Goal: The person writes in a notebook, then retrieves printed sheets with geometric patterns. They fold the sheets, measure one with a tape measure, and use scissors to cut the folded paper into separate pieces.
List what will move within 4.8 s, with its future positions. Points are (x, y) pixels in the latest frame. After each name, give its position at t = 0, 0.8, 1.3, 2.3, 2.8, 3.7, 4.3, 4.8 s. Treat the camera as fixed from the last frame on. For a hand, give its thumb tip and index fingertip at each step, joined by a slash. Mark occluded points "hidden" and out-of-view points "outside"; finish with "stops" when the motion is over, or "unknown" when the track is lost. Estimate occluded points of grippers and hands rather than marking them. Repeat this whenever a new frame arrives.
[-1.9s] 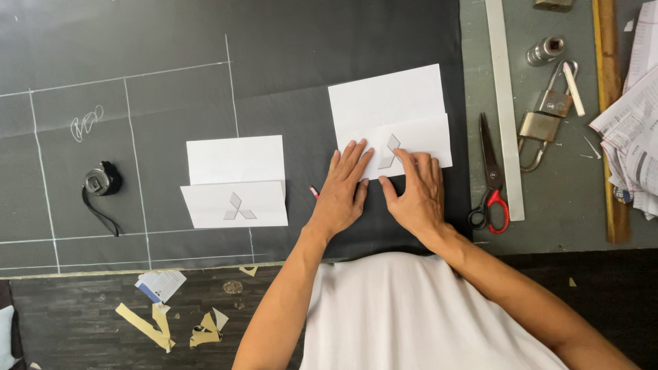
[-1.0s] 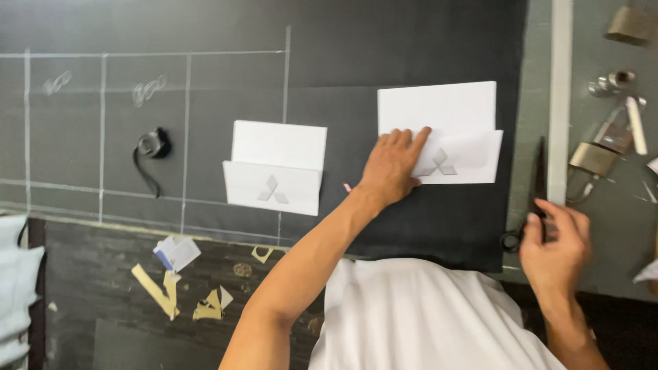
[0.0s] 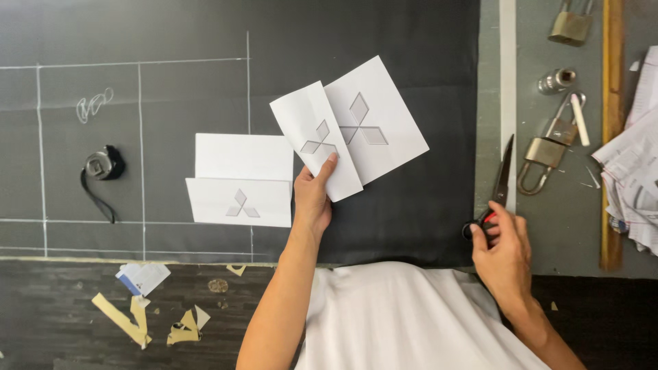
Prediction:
white sheet with printed diamond logos: (350, 128) (387, 132) (389, 137) (376, 135) (384, 134) stops
scissors with red and black handles: (498, 197) (610, 88) (576, 41) (415, 233) (393, 241) (386, 234) (384, 232) (384, 229)
left hand: (332, 158)/(332, 152) (354, 160)/(355, 152) (349, 167)/(307, 136) (330, 175)/(328, 157) (336, 181)/(331, 159) stops
right hand: (474, 229)/(491, 205) (570, 129)/(593, 104) (558, 89)/(583, 55) (427, 279)/(419, 268) (393, 289)/(391, 270) (385, 283)/(385, 264) (383, 279)/(385, 263) (382, 278)/(383, 260)

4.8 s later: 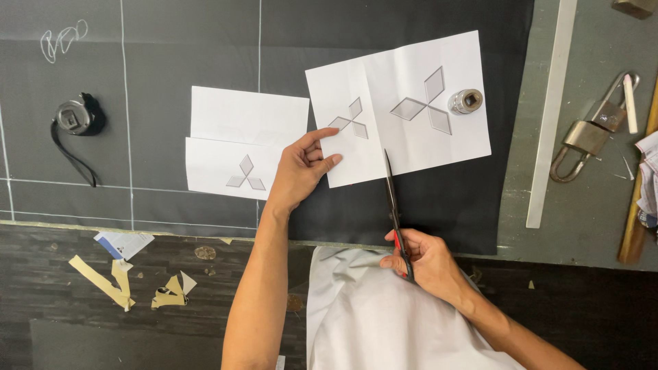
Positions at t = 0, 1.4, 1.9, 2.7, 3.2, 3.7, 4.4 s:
white sheet with printed diamond logos: (399, 109) (402, 111) (398, 111) (394, 104) (395, 103) (462, 176) (462, 176)
white sheet with printed diamond logos: (247, 142) (247, 142) (247, 142) (247, 142) (247, 142) (247, 142) (228, 167)
scissors with red and black handles: (395, 216) (391, 199) (388, 184) (382, 152) (376, 128) (373, 125) (566, 147)
paper strip with small diamond logo: hidden hidden hidden hidden hidden (336, 125) (514, 136)
left hand: (340, 158)/(339, 131) (341, 161)/(338, 135) (340, 163)/(338, 135) (340, 162)/(338, 135) (339, 161)/(338, 133) (335, 160)/(334, 134) (229, 187)/(207, 148)
right hand: (384, 262)/(385, 243) (379, 244)/(382, 230) (375, 225)/(379, 214) (365, 191)/(368, 186) (358, 166)/(365, 166) (363, 164)/(366, 162) (516, 178)/(528, 170)

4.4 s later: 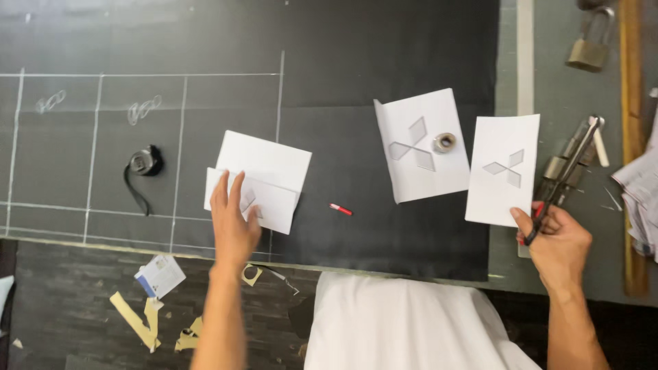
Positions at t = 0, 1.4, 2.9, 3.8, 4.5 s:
white sheet with printed diamond logos: (259, 182) (304, 170) (340, 167) (350, 161) (346, 162)
scissors with red and black handles: (560, 185) (357, 244) (407, 261) (397, 248) (394, 246)
paper strip with small diamond logo: (503, 170) (511, 210) stops
left hand: (255, 208)/(241, 172) (271, 190)/(263, 179) (332, 223)/(324, 183) (329, 232)/(339, 194) (328, 231)/(337, 192)
right hand: (516, 212)/(528, 206) (354, 294)/(359, 245) (414, 309)/(406, 282) (406, 297)/(408, 271) (403, 294)/(407, 272)

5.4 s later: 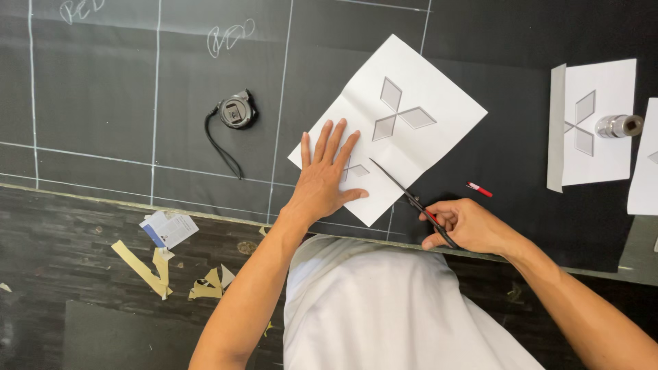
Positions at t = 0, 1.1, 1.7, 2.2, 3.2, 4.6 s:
white sheet with printed diamond logos: (388, 128) (385, 130) (384, 132) (384, 137) (390, 132) (334, 112)
scissors with red and black handles: (413, 201) (400, 190) (392, 183) (388, 180) (371, 170) (604, 202)
paper strip with small diamond logo: hidden hidden hidden hidden (352, 180) (296, 178)
left hand: (365, 200)/(357, 133) (342, 171)/(347, 121) (342, 175)/(336, 105) (343, 180)/(338, 106) (350, 182)/(327, 106) (279, 155)/(269, 133)
right hand: (423, 249)/(424, 225) (408, 237)/(412, 214) (399, 229)/(402, 202) (393, 226)/(396, 203) (381, 216)/(383, 194) (600, 242)/(617, 213)

